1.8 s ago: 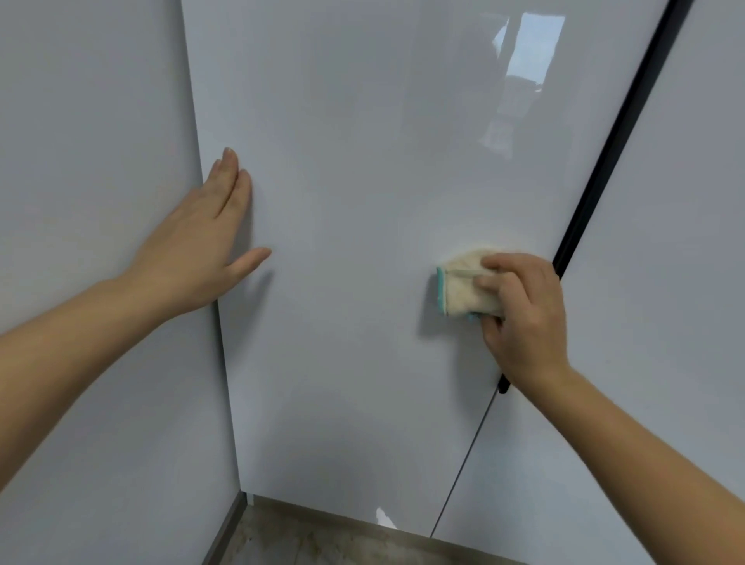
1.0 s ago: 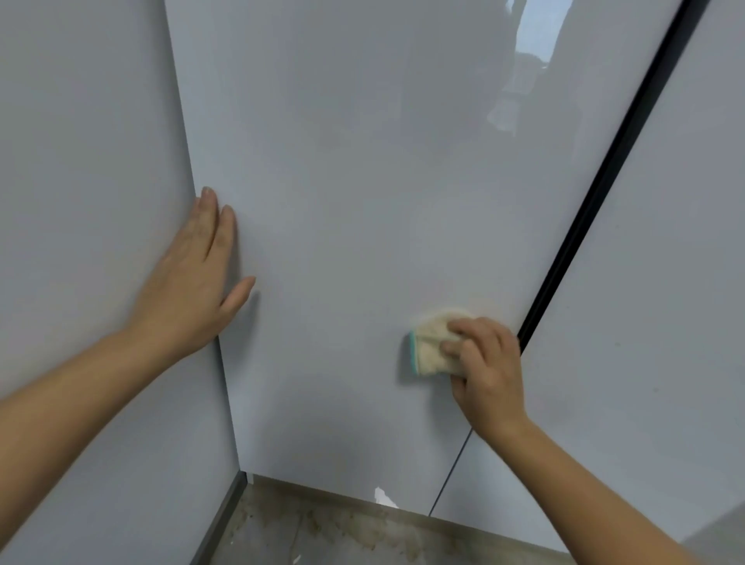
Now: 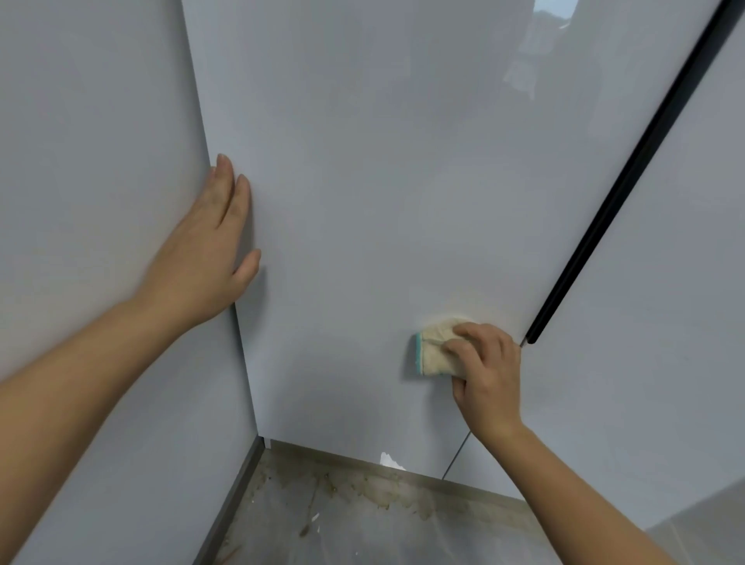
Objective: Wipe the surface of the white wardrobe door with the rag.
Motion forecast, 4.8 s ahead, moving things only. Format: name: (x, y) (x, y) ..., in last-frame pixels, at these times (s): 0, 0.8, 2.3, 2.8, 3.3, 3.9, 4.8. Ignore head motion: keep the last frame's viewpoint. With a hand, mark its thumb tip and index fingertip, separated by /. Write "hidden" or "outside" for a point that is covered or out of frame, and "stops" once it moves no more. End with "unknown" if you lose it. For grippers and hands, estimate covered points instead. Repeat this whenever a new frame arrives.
cream rag with teal trim: (443, 348) (373, 363) (286, 317) (223, 178) (252, 291) (305, 301) (228, 143)
left hand: (252, 248)/(235, 175) (244, 246)/(235, 177) (201, 239)/(206, 176) (195, 266)/(180, 217) (201, 309)/(180, 257) (290, 331)/(285, 321) (226, 174)/(235, 116)
right hand: (463, 353)/(451, 339) (390, 346)/(379, 353) (304, 300)/(298, 312) (247, 163)/(238, 164) (277, 287)/(259, 274) (304, 301)/(317, 278) (438, 279)/(451, 235)

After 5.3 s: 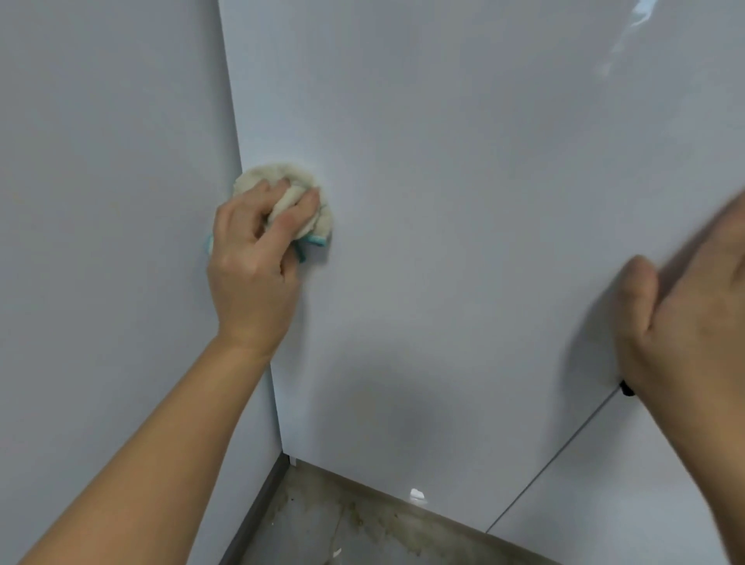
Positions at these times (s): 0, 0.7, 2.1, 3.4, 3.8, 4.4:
cream rag with teal trim: (283, 207) (284, 216) (538, 324) (471, 365) (458, 327) (517, 239)
left hand: (277, 227)/(305, 196) (275, 222)/(295, 199) (573, 343)/(591, 331) (457, 357)/(465, 323) (446, 314)/(432, 297) (321, 264)/(331, 218)
right hand: (653, 253)/outside (658, 242)/outside outside (591, 345)/(601, 280) (465, 366)/(482, 298) (559, 249)/(546, 203)

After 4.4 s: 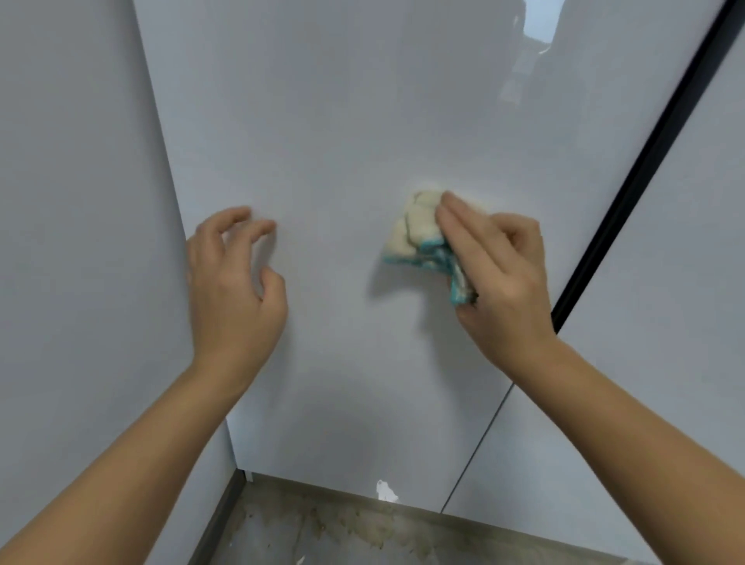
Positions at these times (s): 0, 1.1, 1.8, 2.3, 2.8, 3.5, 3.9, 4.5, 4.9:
cream rag with teal trim: (431, 237) (286, 320) (203, 268) (220, 368) (216, 349) (250, 358) (255, 356) (257, 419) (255, 471)
left hand: (259, 269)/(266, 225) (189, 324)/(184, 276) (167, 308)/(183, 273) (210, 404)/(208, 356) (214, 401)/(187, 356) (223, 366)/(214, 346) (226, 346)/(218, 352) (233, 415)/(231, 414) (241, 473)/(236, 472)
right hand: (465, 243)/(450, 204) (306, 305)/(287, 293) (232, 259)/(212, 245) (239, 371)/(219, 364) (251, 357)/(223, 344) (274, 376)/(267, 364) (266, 354)/(275, 368) (268, 419)/(259, 427) (264, 471)/(260, 477)

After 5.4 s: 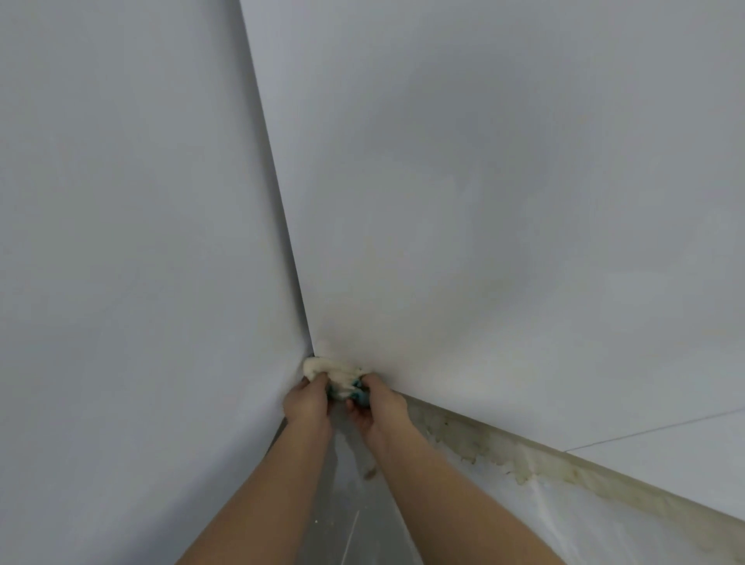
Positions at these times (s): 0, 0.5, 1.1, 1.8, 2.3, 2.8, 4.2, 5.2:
cream rag with teal trim: (340, 379) (395, 330) (446, 284) (394, 403) (463, 368) (702, 239) (571, 441) hidden
left hand: (329, 380)/(330, 378) (369, 318)/(370, 318) (410, 266)/(403, 269) (383, 398)/(378, 409) (437, 354)/(437, 354) (652, 211)/(635, 215) (563, 435)/(557, 436) unknown
right hand: (355, 379)/(351, 384) (422, 326)/(411, 335) (475, 285)/(469, 297) (417, 404)/(413, 409) (490, 365)/(491, 371) outside (600, 433)/(593, 437) unknown

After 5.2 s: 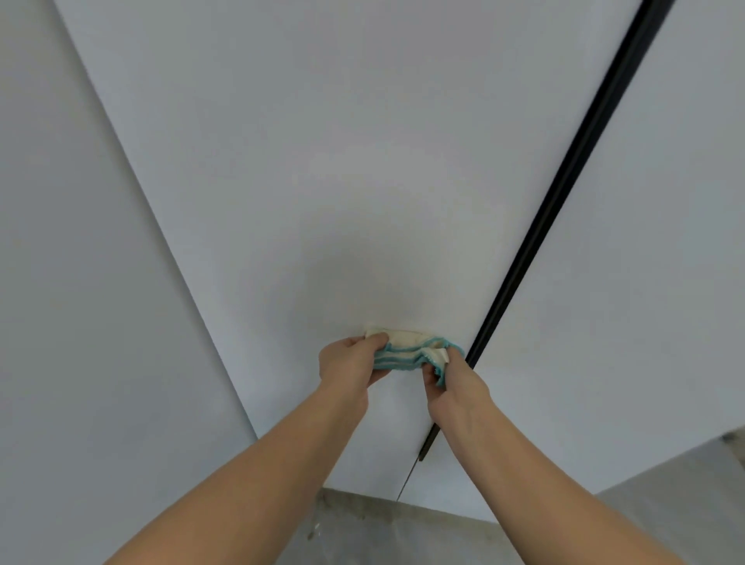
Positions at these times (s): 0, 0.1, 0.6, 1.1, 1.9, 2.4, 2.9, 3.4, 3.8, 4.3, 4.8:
cream rag with teal trim: (412, 352) (423, 295) hidden hidden hidden hidden hidden hidden hidden hidden hidden
left hand: (385, 338)/(380, 341) (392, 273)/(387, 279) unknown
right hand: (440, 342)/(437, 351) (457, 280)/(455, 292) unknown

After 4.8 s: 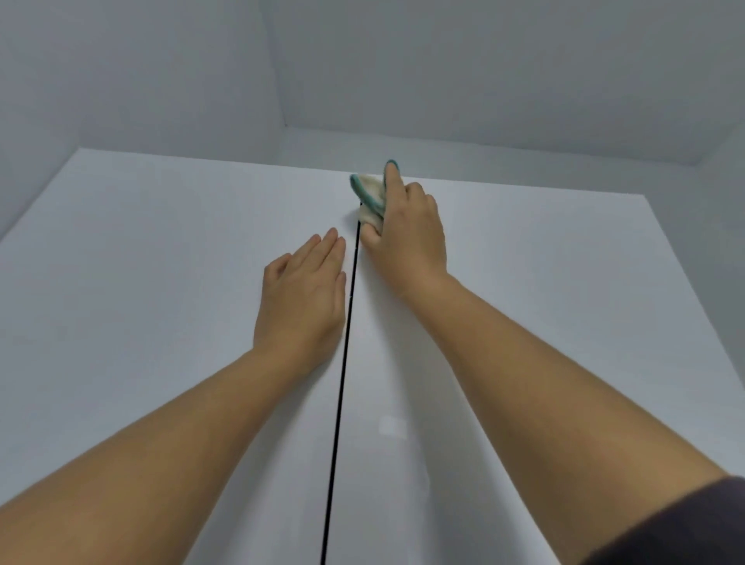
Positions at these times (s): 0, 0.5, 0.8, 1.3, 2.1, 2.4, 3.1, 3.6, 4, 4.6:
cream rag with teal trim: (374, 196) (395, 232) (549, 227) (689, 254) (396, 253) (353, 301) (642, 296) (629, 317) (386, 347) (481, 408)
left hand: (337, 269)/(340, 233) (332, 267)/(327, 230) (338, 272)/(326, 234) (336, 276)/(326, 238) (330, 292)/(340, 249) (311, 296)/(315, 252) (326, 362)/(315, 311) (325, 361)/(318, 310) (301, 363)/(325, 317) (323, 434)/(315, 368)
right hand: (372, 214)/(394, 155) (423, 269)/(417, 241) (571, 248)/(569, 223) (698, 268)/(724, 234) (408, 291)/(415, 240) (382, 327)/(367, 282) (662, 325)/(662, 279) (631, 336)/(647, 293) (407, 388)/(400, 330) (523, 416)/(494, 379)

